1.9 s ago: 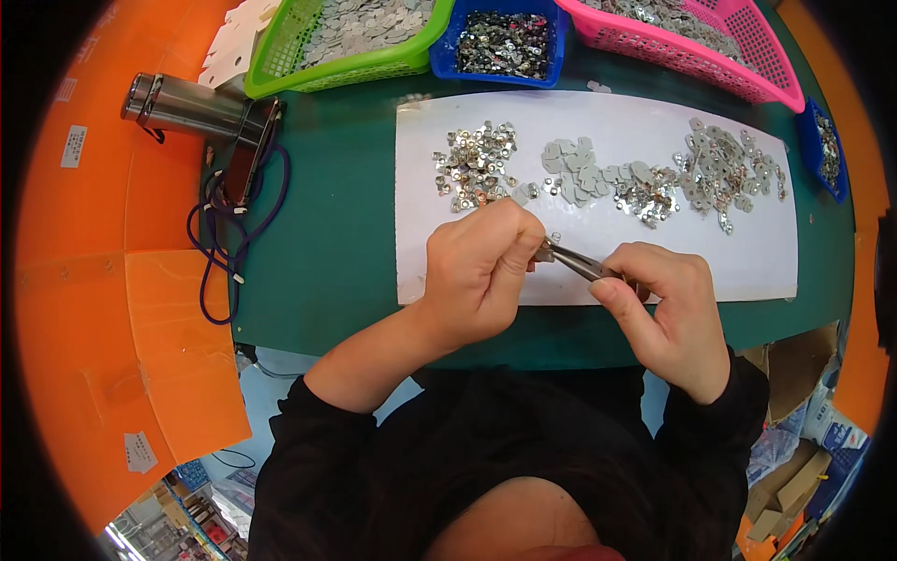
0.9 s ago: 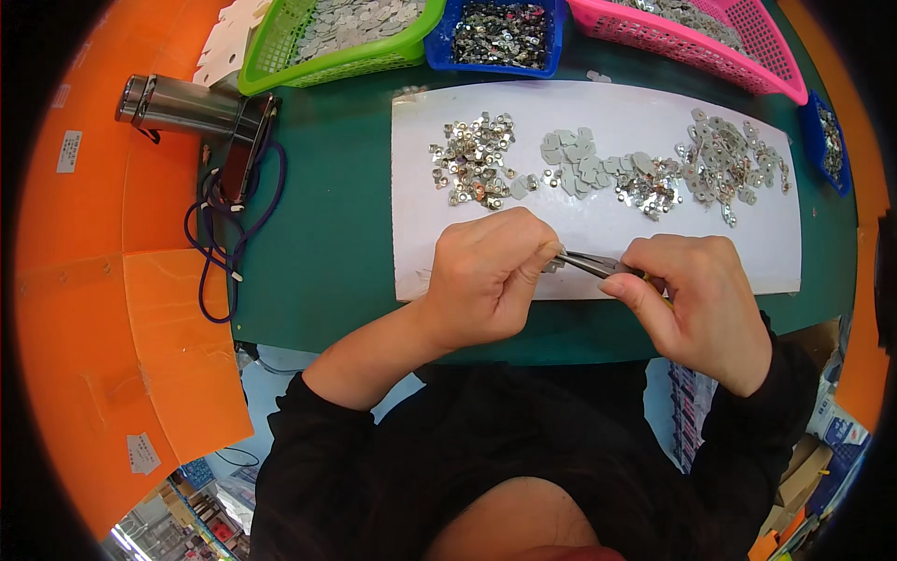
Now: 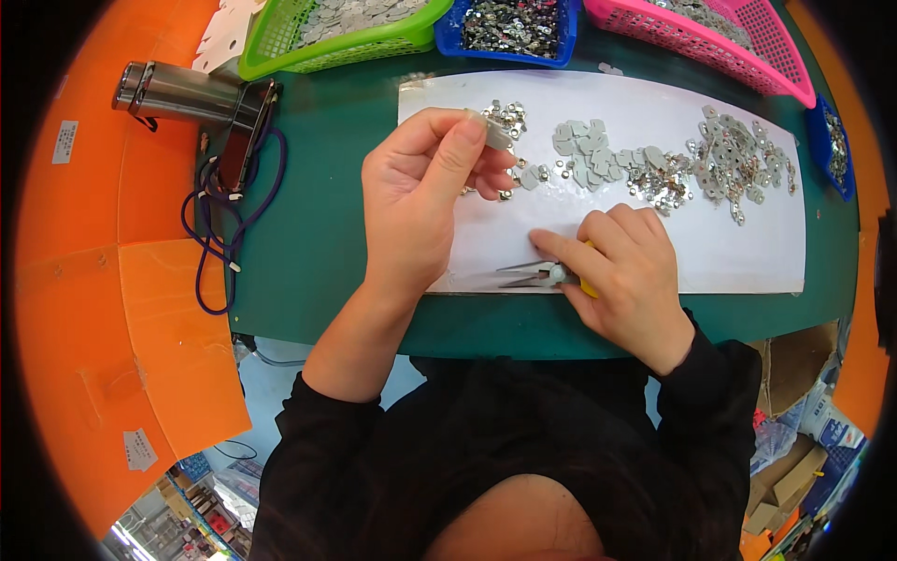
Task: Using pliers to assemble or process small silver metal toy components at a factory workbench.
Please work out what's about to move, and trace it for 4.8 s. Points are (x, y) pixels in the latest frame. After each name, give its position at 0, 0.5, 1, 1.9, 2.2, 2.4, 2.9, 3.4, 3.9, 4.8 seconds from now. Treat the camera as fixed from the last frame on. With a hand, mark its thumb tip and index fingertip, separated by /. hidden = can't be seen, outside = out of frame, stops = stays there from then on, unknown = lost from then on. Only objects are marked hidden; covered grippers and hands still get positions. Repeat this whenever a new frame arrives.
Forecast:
yellow-handled needle-nose pliers: (555, 275) (613, 223) (645, 258) (656, 300) (648, 308) (643, 315) (739, 239) (649, 316) (687, 257) (668, 209)
small flat grey plate: (496, 135) (508, 132) (521, 134) (602, 233) (610, 235) (607, 244) (544, 152) (553, 161) (620, 259) (602, 221)
small silver metal clip: hidden hidden hidden hidden hidden hidden (620, 280) (634, 280) (650, 281) (618, 226)
left hand: (469, 122)/(492, 129) (486, 117)/(511, 130) (495, 118)/(525, 127) (584, 203)/(599, 243) (593, 208)/(603, 254) (596, 215)/(612, 255) (517, 146)/(546, 167) (527, 148)/(555, 173) (605, 247)/(615, 260) (593, 233)/(600, 236)
right hand: (581, 277)/(551, 241) (623, 232)/(607, 210) (647, 265)/(622, 234) (632, 233)/(641, 226) (623, 242)/(640, 234) (619, 250)/(632, 241) (696, 208)/(693, 199) (639, 294)/(638, 280) (639, 278)/(647, 274) (617, 226)/(621, 230)

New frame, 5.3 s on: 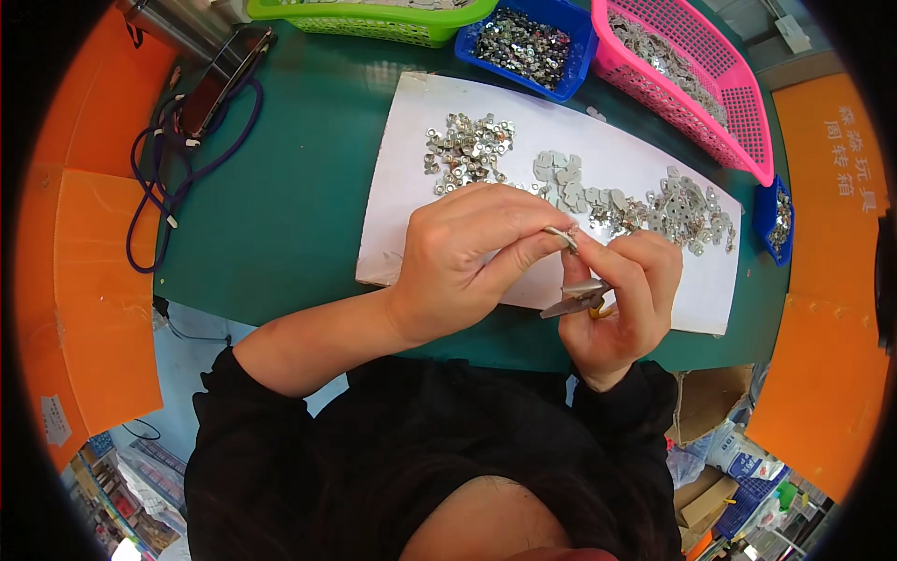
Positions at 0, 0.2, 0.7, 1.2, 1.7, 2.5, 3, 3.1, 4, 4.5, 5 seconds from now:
yellow-handled needle-nose pliers: (589, 296) (599, 292) (588, 253) (600, 264) (597, 268) (557, 270) (572, 261) (568, 267) (567, 262) (570, 265) (563, 263)
small flat grey plate: (559, 236) (559, 235) (537, 226) (548, 246) (548, 238) (533, 221) (536, 212) stops
small silver metal clip: (572, 243) (568, 245) (552, 228) (559, 239) hidden hidden hidden hidden hidden hidden hidden
left hand: (553, 237)/(555, 227) (545, 236)/(553, 224) (533, 229)/(542, 212) (543, 248)/(558, 221) (540, 240)/(549, 224) (529, 226)/(531, 228) (526, 214)/(528, 220) (529, 216)/(528, 222) (526, 217)/(520, 222) stops
right hand: (569, 262)/(579, 237) (567, 264)/(586, 241) (576, 260)/(592, 219) (592, 269)/(608, 224) (597, 270)/(606, 250) (556, 284)/(543, 320) (559, 280)/(562, 289) (558, 281)/(558, 290) (544, 277)/(557, 287) stops

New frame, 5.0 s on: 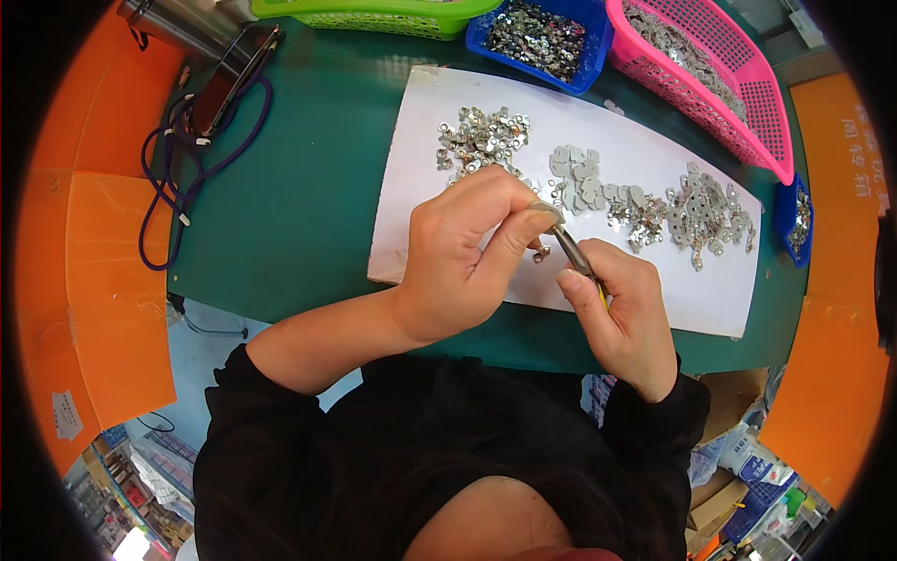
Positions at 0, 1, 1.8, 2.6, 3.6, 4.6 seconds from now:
yellow-handled needle-nose pliers: (580, 262) (568, 251) (605, 273) (740, 254) (652, 224) (656, 252)
small flat grey plate: (547, 212) (541, 203) (560, 255) hidden hidden hidden
left hand: (541, 216)/(537, 221) (535, 209)/(534, 226) (563, 239)/(573, 227) (550, 226)/(565, 217) (524, 180)/(532, 174) (578, 236)/(590, 222)
right hand: (558, 279)/(579, 287) (549, 273)/(569, 287) (606, 282)/(638, 278) (728, 253)/(737, 261) (652, 224)/(659, 206) (629, 248)/(641, 241)

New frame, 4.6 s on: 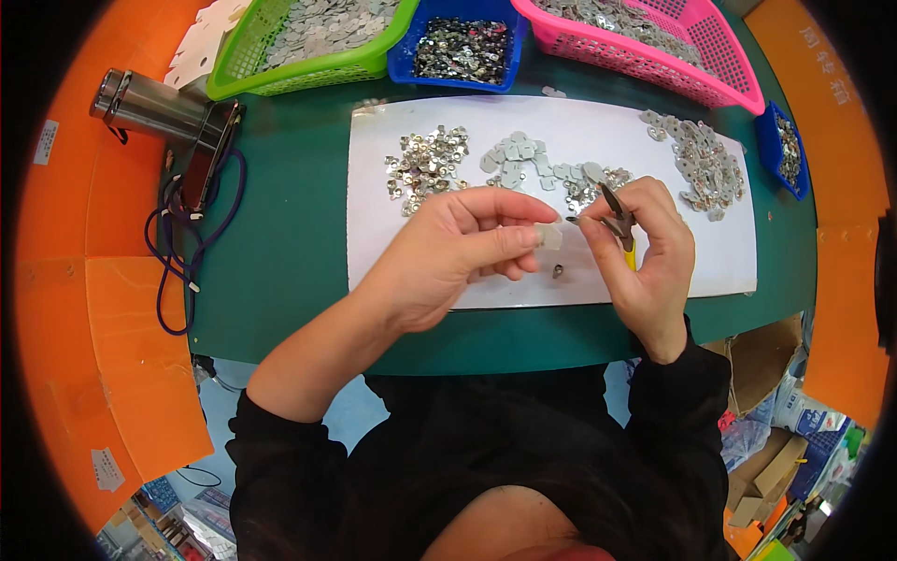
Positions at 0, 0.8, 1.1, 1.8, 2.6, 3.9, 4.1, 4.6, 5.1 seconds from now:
yellow-handled needle-nose pliers: (621, 224) (601, 230) (585, 232) (583, 234) (585, 225) (590, 248) (590, 252) (591, 243) (575, 248)
small flat grey plate: (548, 236) (518, 222) (545, 220) (527, 227) (538, 221) (527, 245) (530, 254) (523, 238) (523, 244)
small silver metal clip: (572, 220) (555, 224) (552, 224) (548, 225) (543, 226) (534, 240) (539, 247) (532, 229) (526, 236)
left hand: (527, 229)/(541, 213) (519, 234)/(523, 210) (522, 239)/(529, 220) (517, 230)/(522, 224) (524, 231)/(524, 216) (515, 247)/(523, 225) (509, 257)/(524, 236) (509, 237)/(513, 220) (509, 241)/(509, 231)
right hand: (591, 228)/(600, 217) (567, 232)/(574, 223) (551, 237)/(558, 227) (543, 244)/(557, 222) (543, 236)/(562, 211) (553, 247)/(576, 222) (553, 252)/(573, 226) (576, 262)/(586, 222) (554, 270)/(568, 228)

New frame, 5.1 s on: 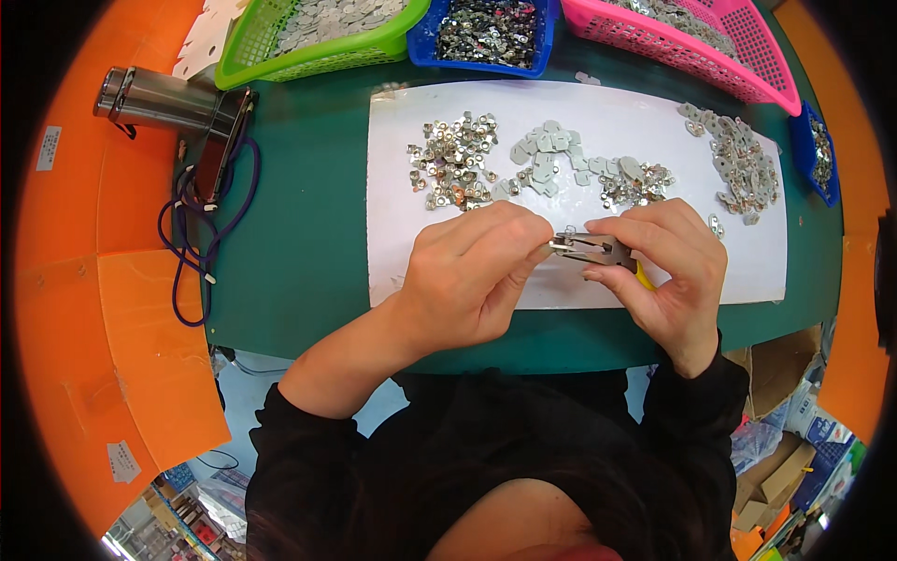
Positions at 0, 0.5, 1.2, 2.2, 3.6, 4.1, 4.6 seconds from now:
yellow-handled needle-nose pliers: (611, 251) (597, 259) (592, 280) (605, 270) (607, 296) (626, 314) (616, 227)
small flat grey plate: (558, 247) (546, 244) (548, 261) (552, 263) (519, 205) (547, 213) (545, 215)
small silver metal clip: hidden hidden hidden hidden (585, 275) (585, 247) (584, 213)
left hand: (542, 243)/(543, 233) (530, 240)/(530, 244) (533, 251)/(532, 254) (541, 247)/(532, 258) (500, 182)/(516, 210) (523, 196)/(541, 223) (523, 200)/(551, 215)
right hand: (587, 272)/(605, 230) (589, 282)/(601, 259) (602, 287)/(595, 332) (603, 292)/(620, 287) (631, 299)/(605, 268) (629, 315)/(611, 304) (588, 229)/(595, 217)

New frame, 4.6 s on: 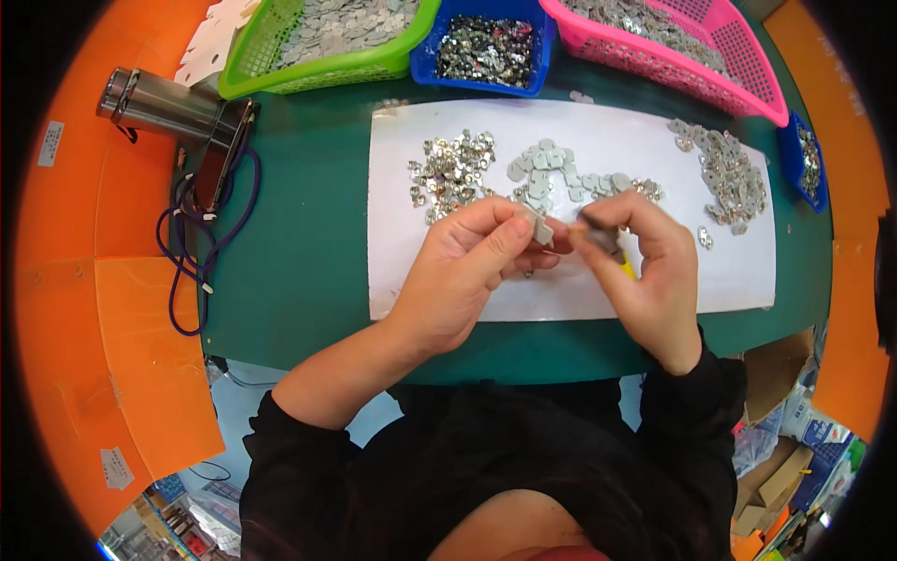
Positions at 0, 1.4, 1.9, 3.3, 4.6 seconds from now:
yellow-handled needle-nose pliers: (607, 240) (602, 225) (597, 291) (567, 288) (573, 271)
small flat grey plate: (540, 229) (553, 284) (529, 253) (515, 244) (508, 229)
small silver metal clip: (576, 227) (565, 272) (542, 245) hidden hidden
left hand: (519, 214)/(545, 229) (553, 288)/(550, 270) (532, 253)/(538, 226) (511, 251)/(518, 254) (504, 235)/(506, 248)
right hand: (580, 242)/(587, 231) (580, 256)/(568, 265) (577, 286)/(565, 247) (575, 304)/(568, 343) (560, 291)/(578, 294)

